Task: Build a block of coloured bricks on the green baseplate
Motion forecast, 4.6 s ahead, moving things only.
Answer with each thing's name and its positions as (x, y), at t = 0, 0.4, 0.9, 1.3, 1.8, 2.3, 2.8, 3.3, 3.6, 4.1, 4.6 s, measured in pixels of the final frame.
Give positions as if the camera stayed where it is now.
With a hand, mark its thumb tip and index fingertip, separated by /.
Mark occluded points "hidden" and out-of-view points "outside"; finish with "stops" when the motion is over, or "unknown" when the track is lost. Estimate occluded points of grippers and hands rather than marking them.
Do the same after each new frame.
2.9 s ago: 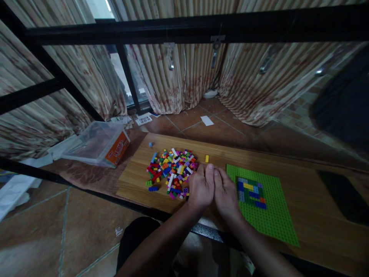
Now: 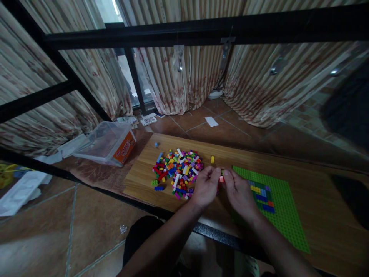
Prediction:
yellow rectangular brick: hidden hidden hidden hidden hidden hidden hidden (222, 174) (226, 172) (276, 166) (268, 176)
small orange brick: (221, 179) (222, 177) (219, 173) (216, 170) stops
lime green brick: hidden hidden hidden hidden hidden (222, 171) (216, 177) (211, 181) stops
left hand: (221, 168)/(218, 178) (215, 173)/(216, 176) (227, 172)/(222, 179) (223, 174)/(221, 181) (221, 177)/(220, 182) unknown
right hand: (225, 172)/(216, 175) (228, 171)/(216, 171) (229, 170)/(218, 172) (226, 172)/(217, 173) (226, 174)/(216, 175) (226, 171)/(216, 175) (202, 177)/(206, 174) (211, 170)/(209, 170) (228, 170)/(221, 165) (273, 166)/(272, 165) (270, 180)/(265, 177)

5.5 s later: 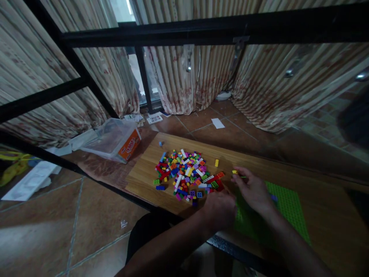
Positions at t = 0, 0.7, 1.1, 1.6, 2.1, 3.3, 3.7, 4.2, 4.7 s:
yellow rectangular brick: (235, 172) (221, 153) (213, 156) (223, 160) (237, 168) (282, 198) (277, 192) (272, 191) (261, 188)
narrow yellow brick: (217, 163) (217, 163) (213, 169) stops
left hand: (236, 208)/(233, 207) (237, 215)/(232, 215) (236, 217)/(234, 215) (237, 216)/(233, 216) (239, 218)/(235, 218) (246, 212)/(247, 207) (252, 212)/(253, 199) (247, 216)/(254, 203) (247, 219)/(256, 209)
right hand: (235, 175)/(233, 169) (219, 155)/(220, 151) (211, 157)/(212, 155) (219, 161)/(221, 159) (235, 171)/(237, 164) (278, 203)/(275, 193) (275, 196)/(271, 185) (274, 195)/(268, 186) (263, 191)/(255, 184)

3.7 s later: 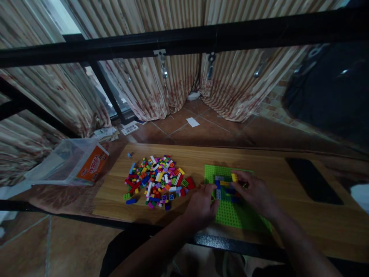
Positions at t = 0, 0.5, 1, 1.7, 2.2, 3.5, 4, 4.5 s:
yellow rectangular brick: (235, 178) (232, 177) (222, 177) (222, 181) (219, 182) stops
left hand: (217, 202)/(217, 189) (214, 206)/(218, 193) (215, 210)/(221, 198) (217, 209)/(221, 202) (218, 209)/(222, 199) (219, 204)/(220, 186) (218, 206)/(220, 184) (221, 202)/(220, 184)
right hand: (232, 182)/(230, 173) (233, 181)/(229, 174) (224, 179)/(219, 175) (223, 186)/(219, 178) (220, 186)/(219, 178) (219, 184)/(218, 179) (222, 182)/(219, 175) (217, 177)/(217, 180)

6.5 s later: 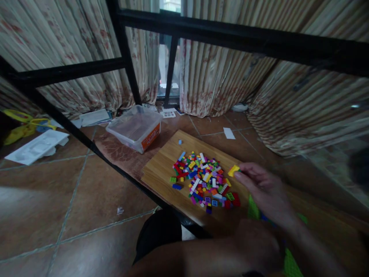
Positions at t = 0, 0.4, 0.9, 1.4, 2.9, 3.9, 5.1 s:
flat yellow plate piece: (234, 170) (284, 200) (263, 192) (248, 186) hidden hidden hidden
orange square brick: hidden hidden (251, 184) (242, 179) (276, 207) (275, 208) (275, 211)
left hand: (313, 269)/(313, 271) (285, 199)/(280, 203) (249, 189)/(257, 188) (247, 179)/(248, 180) (267, 221)/(264, 205) (259, 226)/(272, 209) (260, 226)/(269, 208)
right hand: (235, 174)/(235, 172) (282, 205)/(279, 197) (259, 185)/(247, 183) (257, 182)/(247, 181) (277, 212)/(268, 201) (277, 211)/(269, 207) (282, 209)/(274, 207)

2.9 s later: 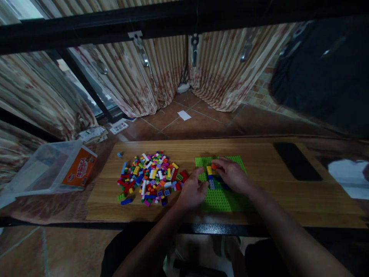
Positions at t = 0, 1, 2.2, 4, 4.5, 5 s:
left hand: (207, 183)/(205, 170) (208, 190)/(213, 170) (208, 189)/(210, 170) (224, 205)/(221, 200) unknown
right hand: (216, 169)/(209, 164) (215, 169)/(211, 169) (219, 164)/(216, 165) (203, 161)/(202, 159) (140, 173)/(134, 178) (142, 171)/(137, 169)

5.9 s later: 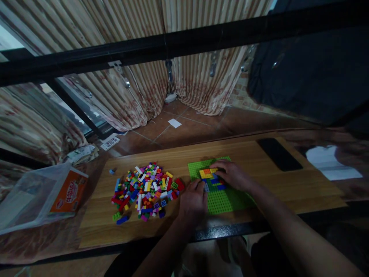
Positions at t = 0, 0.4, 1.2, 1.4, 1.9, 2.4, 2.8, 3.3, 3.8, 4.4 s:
left hand: (206, 193)/(207, 183) (205, 191)/(205, 179) (214, 185)/(212, 171) (215, 186)/(212, 171) (215, 185)/(210, 169) (216, 185)/(209, 170) (219, 188)/(210, 171) (217, 191)/(208, 173) (177, 188)/(177, 184) (171, 187)/(175, 186)
right hand: (216, 171)/(209, 169) (215, 171)/(208, 165) (214, 172)/(206, 165) (218, 169)/(211, 159) (216, 167)/(213, 169) (217, 168)/(213, 170) (217, 169)/(215, 171) (217, 168)/(216, 169) (219, 165)/(218, 167) (219, 165)/(217, 167)

